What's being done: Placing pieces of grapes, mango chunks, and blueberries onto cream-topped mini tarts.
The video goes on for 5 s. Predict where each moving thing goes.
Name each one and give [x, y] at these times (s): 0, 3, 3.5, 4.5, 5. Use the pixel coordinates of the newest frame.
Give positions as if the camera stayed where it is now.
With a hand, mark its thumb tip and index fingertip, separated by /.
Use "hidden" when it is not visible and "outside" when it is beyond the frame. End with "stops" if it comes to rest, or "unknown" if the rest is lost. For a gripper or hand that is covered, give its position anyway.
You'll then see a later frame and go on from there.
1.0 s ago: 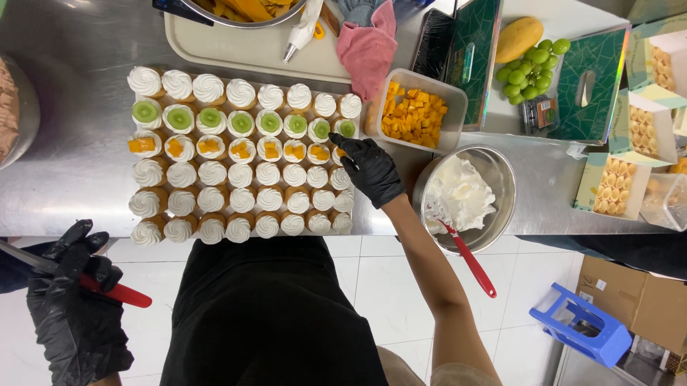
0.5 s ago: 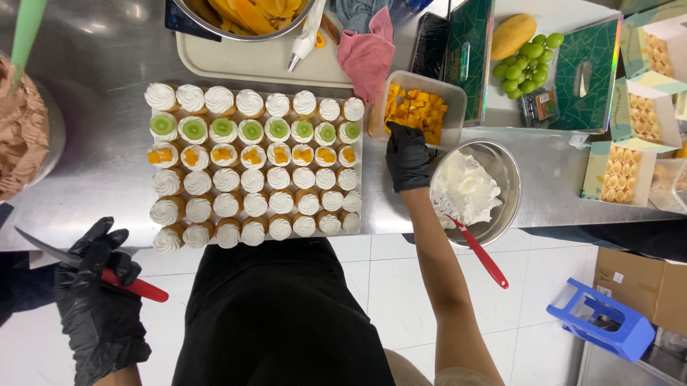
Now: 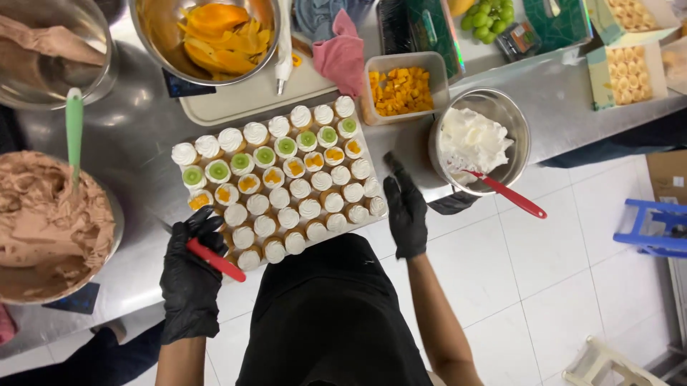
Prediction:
red-handled paring knife: [200, 250] [629, 5] [487, 171] [469, 182] [470, 178]
clear clamshell box of blueberries: [518, 41] [582, 25] [476, 186] [435, 196] [435, 190]
left hand: [178, 227]/[205, 212] [311, 238]/[299, 219] [438, 195]/[447, 160] [387, 191]/[406, 190] [380, 187]/[400, 186]
right hand: [387, 184]/[391, 160] [586, 32]/[589, 17] [473, 177]/[465, 165] [441, 197]/[451, 187] [440, 194]/[456, 180]

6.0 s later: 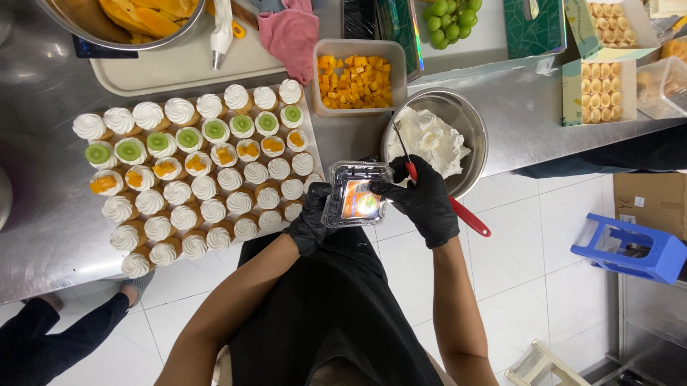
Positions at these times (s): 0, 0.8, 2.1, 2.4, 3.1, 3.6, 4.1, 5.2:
red-handled paring knife: [410, 167] [405, 180] [381, 177] [398, 170] [418, 213] [439, 217] [412, 214] [379, 219]
clear clamshell box of blueberries: [357, 194] [359, 209] [353, 220] [363, 201] [363, 190] [380, 181] [371, 176] [371, 176]
left hand: [330, 186]/[351, 185] [321, 194]/[356, 194] [356, 198]/[362, 184] [341, 195]/[348, 185] [344, 182]/[353, 183] [361, 159]/[371, 167] [374, 176]/[356, 166] [337, 207]/[345, 197]
right hand: [373, 189]/[392, 168] [375, 199]/[395, 186] [369, 187]/[366, 179] [382, 175]/[379, 171] [426, 193]/[414, 199] [441, 207]/[436, 207] [403, 210]/[407, 195] [382, 230]/[377, 203]

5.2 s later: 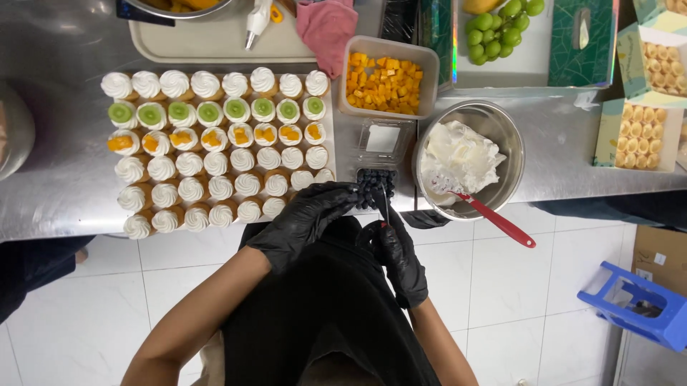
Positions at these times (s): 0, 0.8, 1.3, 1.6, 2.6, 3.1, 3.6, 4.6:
red-handled paring knife: [384, 220] [309, 223] [302, 229] [280, 237] [300, 236] [399, 235] [466, 234] [357, 222]
single blueberry: hidden [279, 204] [266, 209] [241, 210] hidden hidden [146, 184] [146, 184]
left hand: [345, 199]/[354, 191] [273, 212]/[273, 183] [259, 216]/[259, 188] [232, 217]/[229, 180] [133, 175]/[128, 162] [167, 174]/[163, 158] [380, 198]/[387, 187] [326, 205]/[332, 181]
right hand: [385, 230]/[384, 204] [315, 221]/[306, 195] [302, 224]/[295, 194] [287, 239]/[277, 206] [306, 253]/[297, 223] [390, 227]/[383, 195] [464, 232]/[451, 213] [370, 223]/[357, 198]

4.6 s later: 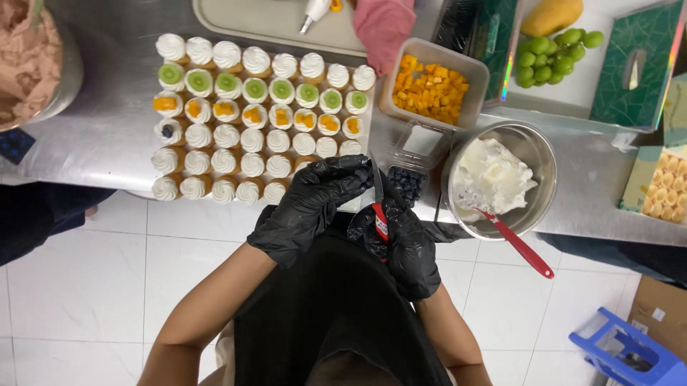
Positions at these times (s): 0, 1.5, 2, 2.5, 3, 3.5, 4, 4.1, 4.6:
red-handled paring knife: [379, 206] [332, 207] [354, 213] [474, 220] [485, 244] [396, 209] [362, 210] [357, 209] [339, 214]
single blueberry: [365, 175] [199, 128] [201, 134] [203, 141] stops
single blueberry: hidden hidden hidden hidden hidden [385, 193] [346, 191] [343, 197] [327, 202]
left hand: [353, 183]/[361, 160] [201, 133]/[198, 123] [199, 134]/[195, 129] [365, 197]/[370, 187] [408, 200]/[407, 201] [377, 193]/[384, 174] [338, 196]/[342, 177] [334, 202]/[337, 183] [321, 210]/[326, 179]
right hand: [393, 208]/[381, 183] [337, 223]/[334, 186] [359, 226]/[358, 200] [470, 220]/[466, 190] [485, 245]/[479, 217] [410, 223]/[407, 201] [373, 222]/[369, 202] [369, 220]/[366, 199] [351, 227]/[348, 200]

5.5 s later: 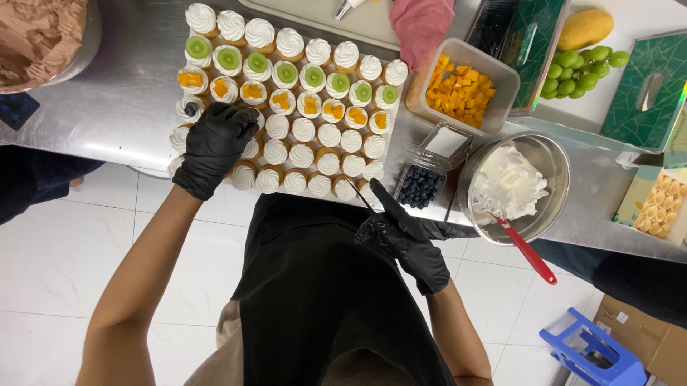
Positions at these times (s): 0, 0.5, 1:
red-handled paring knife: [371, 211] [378, 217] [385, 218]

